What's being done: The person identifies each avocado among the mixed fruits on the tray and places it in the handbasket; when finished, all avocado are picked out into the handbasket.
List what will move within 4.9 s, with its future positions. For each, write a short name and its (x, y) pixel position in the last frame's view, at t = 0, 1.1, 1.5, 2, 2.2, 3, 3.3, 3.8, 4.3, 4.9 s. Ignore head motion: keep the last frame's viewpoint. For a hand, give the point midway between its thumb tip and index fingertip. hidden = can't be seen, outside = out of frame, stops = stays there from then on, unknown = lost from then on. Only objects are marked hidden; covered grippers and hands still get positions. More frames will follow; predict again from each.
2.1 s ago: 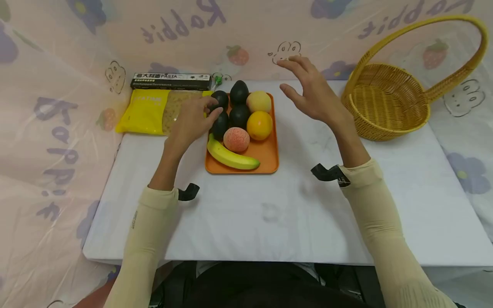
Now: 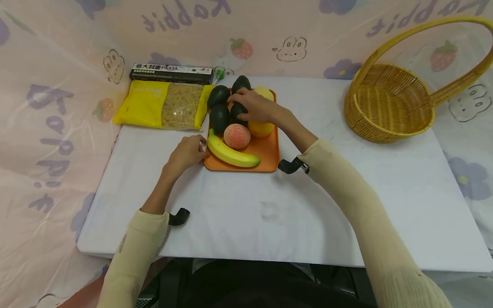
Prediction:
dark green avocado: (239, 113) (236, 113) (236, 112) (235, 105) (238, 104) (281, 93) (306, 89) (331, 95) (362, 89) (384, 86)
right hand: (235, 110) (236, 116) (235, 109) (235, 107) (236, 106) (280, 95) (306, 91) (331, 96) (363, 88) (386, 82)

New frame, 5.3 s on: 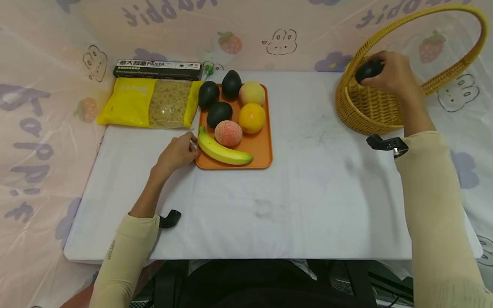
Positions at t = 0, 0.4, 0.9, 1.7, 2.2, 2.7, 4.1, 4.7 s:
dark green avocado: (369, 70) (366, 67) (363, 67) (357, 71) (357, 72) (358, 79) stops
right hand: (372, 67) (366, 66) (363, 69) (360, 74) (357, 74) (358, 70) (331, 81) (278, 82)

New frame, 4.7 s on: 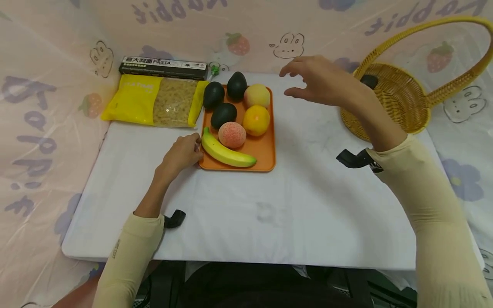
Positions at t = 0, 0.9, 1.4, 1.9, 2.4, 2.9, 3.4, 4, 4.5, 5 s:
dark green avocado: (224, 115) (224, 115) (224, 115) (220, 114) (218, 115) (218, 113) (221, 106) (229, 97) (248, 88) (278, 87)
right hand: (286, 85) (226, 95) (215, 109) (219, 116) (216, 116) (215, 116) (219, 109) (228, 101) (246, 91) (275, 83)

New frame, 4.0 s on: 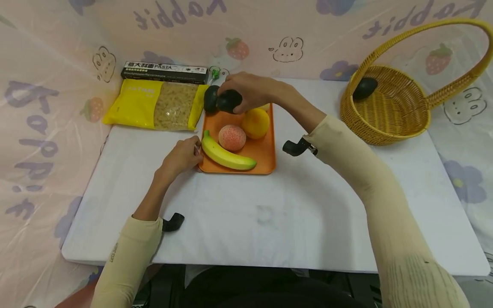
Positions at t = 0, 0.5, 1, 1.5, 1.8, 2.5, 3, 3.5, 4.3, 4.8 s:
dark green avocado: (229, 100) (248, 91) (277, 90) (312, 83) (337, 80) (370, 84) (392, 82) (397, 91) hidden hidden
right hand: (227, 104) (245, 94) (274, 86) (310, 77) (334, 73) (372, 74) (396, 71) (398, 81) unknown

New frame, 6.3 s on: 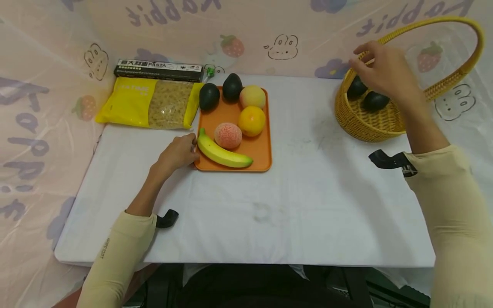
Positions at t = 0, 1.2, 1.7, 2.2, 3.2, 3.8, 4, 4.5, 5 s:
dark green avocado: (210, 97) (210, 97) (210, 97) (210, 97) (207, 98) (208, 102) (207, 102) (203, 98) (196, 87)
right hand: (358, 56) (257, 62) (231, 77) (213, 86) (204, 97) (208, 103) (207, 104) (202, 99) (195, 87)

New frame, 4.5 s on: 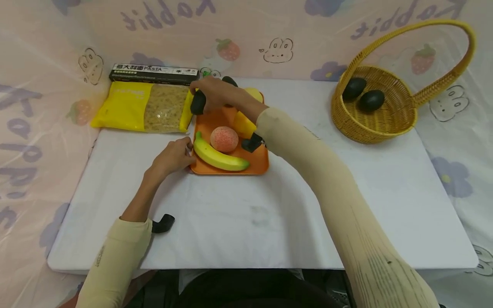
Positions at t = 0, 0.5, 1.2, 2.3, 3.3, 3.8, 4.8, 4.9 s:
dark green avocado: (199, 102) (191, 91) (205, 84) (260, 74) (339, 79) (375, 78) (393, 102) (389, 105)
right hand: (198, 103) (190, 91) (203, 84) (254, 73) (335, 75) (373, 71) (402, 98) (398, 105)

